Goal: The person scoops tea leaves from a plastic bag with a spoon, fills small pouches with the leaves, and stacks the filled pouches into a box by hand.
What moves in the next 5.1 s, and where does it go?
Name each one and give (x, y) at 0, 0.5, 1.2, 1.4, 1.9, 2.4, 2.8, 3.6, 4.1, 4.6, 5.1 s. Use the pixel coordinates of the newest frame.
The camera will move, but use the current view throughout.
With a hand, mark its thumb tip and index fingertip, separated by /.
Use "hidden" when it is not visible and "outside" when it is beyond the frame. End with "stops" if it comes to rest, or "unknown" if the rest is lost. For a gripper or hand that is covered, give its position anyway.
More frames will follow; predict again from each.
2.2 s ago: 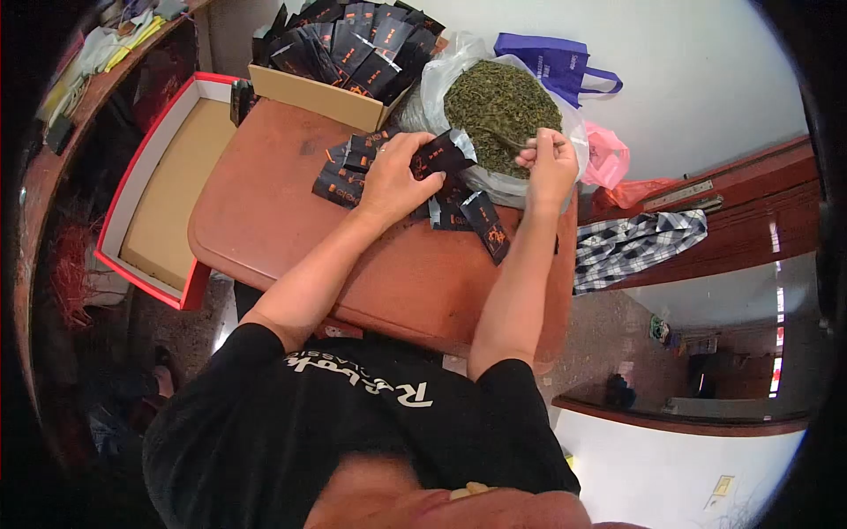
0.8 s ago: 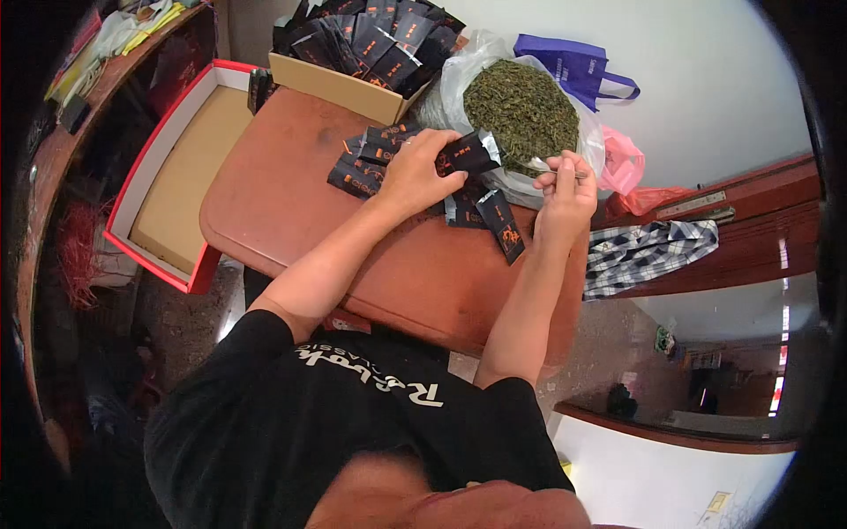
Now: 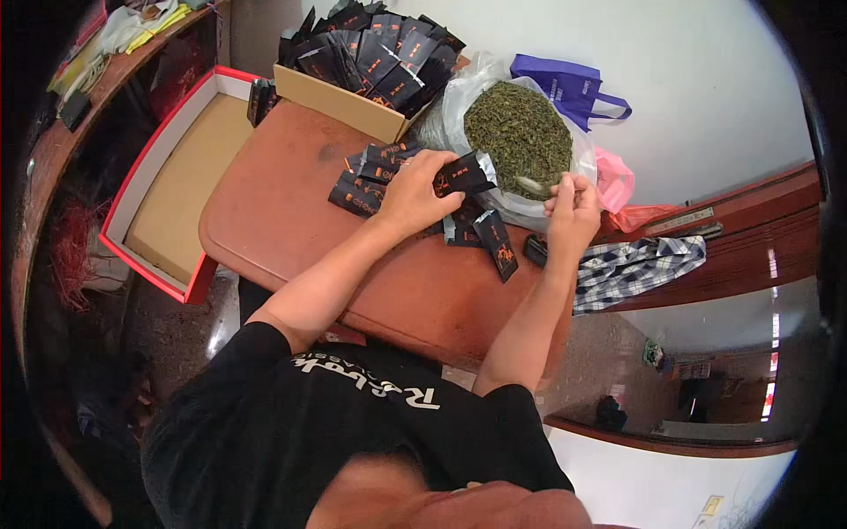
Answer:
metal spoon: (539, 189) (509, 174) (514, 183) (528, 186) (558, 196) (546, 198) (534, 194) (524, 192) (526, 197) stops
black tea pouch: (463, 176) (463, 175) (465, 180) (470, 186) (330, 89) (237, 92) (248, 91) (249, 93) (244, 97) (251, 99) (261, 100)
black tea pouch: (373, 169) (373, 169) (373, 169) (373, 169) (373, 169) (373, 169) (373, 169) (373, 169) (373, 169) (373, 169) (404, 178)
left hand: (457, 194)/(452, 158) (456, 194)/(453, 157) (457, 197)/(454, 163) (459, 200)/(458, 169) (319, 123)/(309, 83) (241, 101)/(228, 93) (252, 100)/(239, 91) (261, 110)/(241, 99) (249, 123)/(234, 108) (267, 89)/(267, 75) (385, 182)/(406, 150)
right hand: (565, 178)/(561, 175) (535, 166)/(531, 161) (544, 182)/(541, 172) (507, 188)/(500, 175) (587, 211)/(587, 202) (576, 211)/(580, 205) (566, 204)/(569, 198) (556, 198)/(560, 194) (561, 211)/(565, 203) (552, 205)/(553, 195) (555, 208)/(554, 197)

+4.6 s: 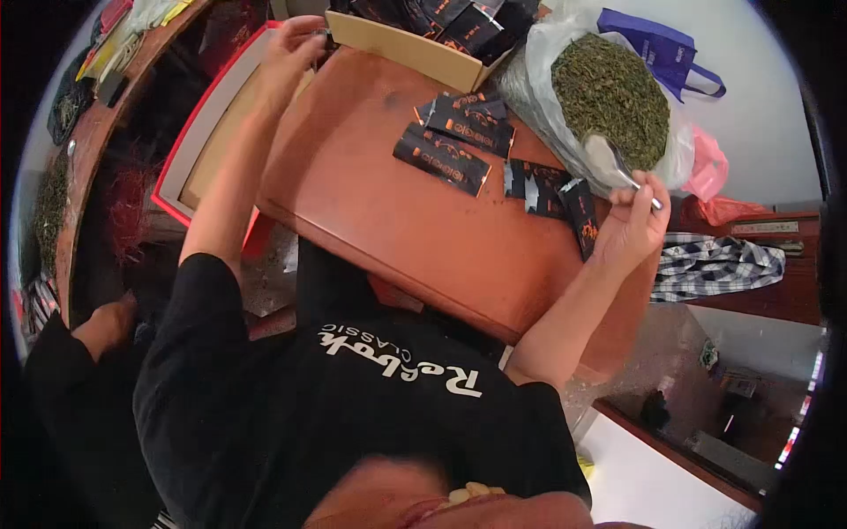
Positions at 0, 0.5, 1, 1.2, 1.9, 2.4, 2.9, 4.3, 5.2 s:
metal spoon: (614, 167) (615, 174) (622, 178) (574, 191) (529, 208) (543, 206) (574, 224) (637, 214) (620, 196)
black tea pouch: (470, 127) (483, 134) (461, 126) (468, 189) (514, 231) (507, 233) (481, 227) (585, 181) (569, 175)
left hand: (318, 37)/(316, 22) (459, 136)/(485, 102) (433, 126)/(467, 101) (448, 177)/(502, 159) (502, 235)/(572, 206) (496, 253)/(520, 207) (463, 247)/(476, 204) (555, 191)/(583, 153) (561, 196)/(568, 155)
right hand: (650, 187)/(652, 174) (654, 191)/(653, 177) (657, 193)/(658, 179) (606, 181)/(600, 165) (535, 201)/(523, 183) (556, 199)/(544, 178) (608, 207)/(603, 184) (668, 224)/(672, 199) (657, 235)/(657, 208)

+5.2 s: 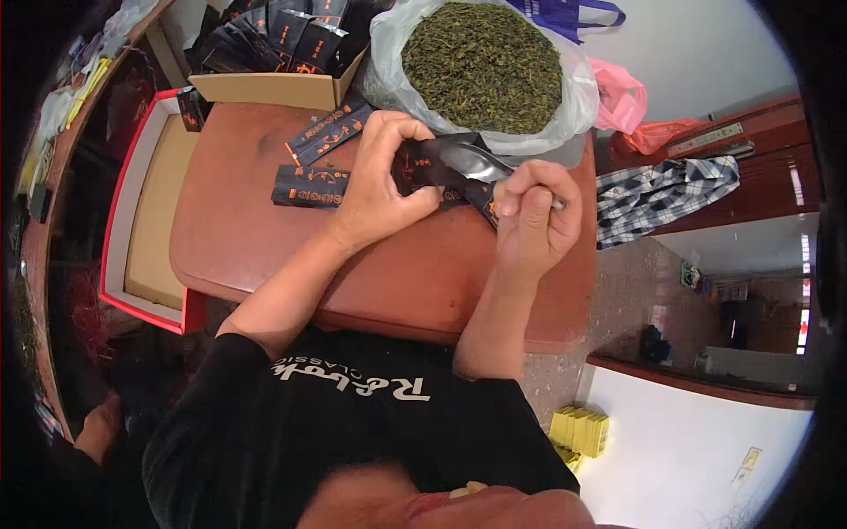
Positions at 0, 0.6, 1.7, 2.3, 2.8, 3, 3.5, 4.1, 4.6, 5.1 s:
metal spoon: (484, 167) (548, 136) (530, 116) (465, 117) (516, 126) (495, 120) (503, 117) (505, 114) (460, 104) (472, 116)
black tea pouch: (437, 160) (427, 145) (416, 127) (418, 131) (411, 120) (411, 120) (415, 123) (417, 123) (412, 126) (413, 119)
left hand: (433, 186)/(425, 141) (423, 169)/(411, 128) (417, 152)/(397, 116) (414, 153)/(395, 117) (413, 144)/(388, 111) stops
right hand: (544, 195)/(537, 164) (603, 151)/(600, 131) (572, 114)/(564, 101) (484, 94)/(478, 78) (546, 102)/(542, 91) (510, 96)/(506, 86) (536, 107)/(533, 94) (548, 103)/(541, 86) (493, 97)/(492, 75) (500, 83)/(494, 76)

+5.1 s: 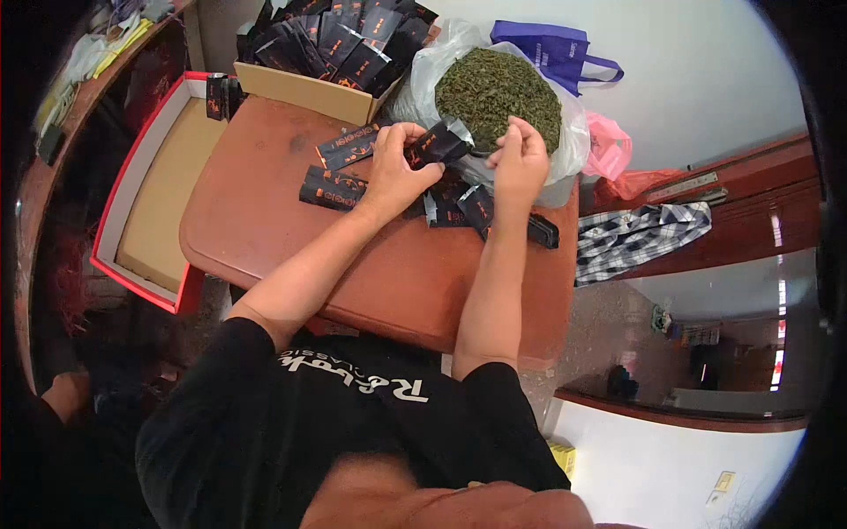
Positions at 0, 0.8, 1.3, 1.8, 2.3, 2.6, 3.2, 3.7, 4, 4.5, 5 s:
metal spoon: (487, 151) (514, 148) (483, 146) (549, 171) (531, 172) (523, 174) (511, 165) (520, 175) (517, 173) (475, 214) (442, 239)
black tea pouch: (438, 145) (440, 147) (450, 152) (423, 141) (183, 96) (198, 93) stops
left hand: (438, 166)/(420, 137) (438, 169)/(422, 137) (437, 175)/(425, 141) (409, 171)/(388, 131) (188, 107)/(173, 99) (203, 100)/(189, 96) (205, 98)/(186, 95) (180, 76)/(180, 71) (162, 346)/(194, 268) outside (338, 249)/(346, 229)
right hand: (514, 126)/(509, 120) (544, 147)/(541, 135) (501, 147)/(494, 128) (589, 183)/(590, 167) (574, 180)/(569, 166) (561, 175)/(557, 163) (548, 162)/(552, 155) (555, 180)/(557, 170) (557, 182)/(559, 172) (506, 195)/(494, 179) (440, 225)/(426, 207)

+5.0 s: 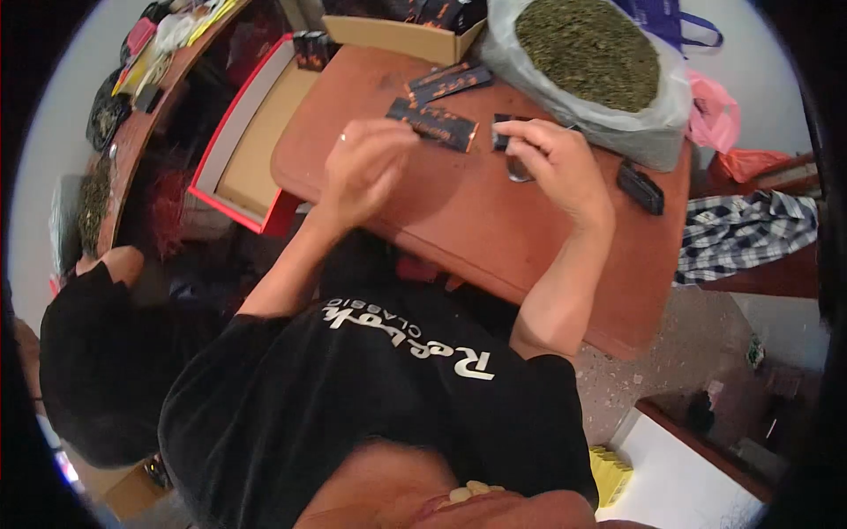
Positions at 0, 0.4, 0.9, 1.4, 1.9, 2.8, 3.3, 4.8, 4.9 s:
metal spoon: (519, 165) (528, 160) (529, 157) (527, 159) (530, 133) (554, 81) (560, 107) (571, 116) (552, 112)
black tea pouch: (434, 126) (436, 126) (441, 128) (422, 154) (455, 125) (510, 96) (533, 117) stops
left hand: (405, 164)/(411, 141) (409, 145)/(422, 98) (443, 149)/(439, 107) (402, 149)/(445, 151) (419, 145)/(437, 102) (483, 102)/(482, 50) (497, 127)/(499, 72) (499, 139)/(504, 87) (496, 139)/(500, 86)
right hand: (516, 149)/(502, 130) (536, 136)/(524, 122) (541, 130)/(528, 117) (542, 130)/(529, 116) (563, 112)/(556, 95) (600, 109)/(592, 88) (588, 98)/(576, 87) (609, 103)/(597, 103) (582, 92)/(573, 95)

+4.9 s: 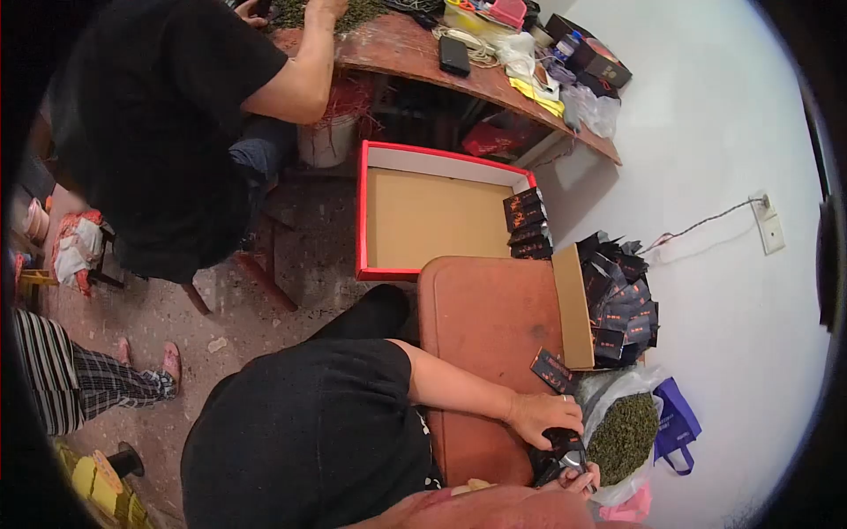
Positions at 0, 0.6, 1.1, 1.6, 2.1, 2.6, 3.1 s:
right hand: (596, 471)/(590, 462) (594, 483)/(591, 473) (596, 484)/(594, 478) (597, 487)/(594, 481) (587, 480)/(586, 478) (588, 476)/(586, 476) (590, 477)/(595, 475)

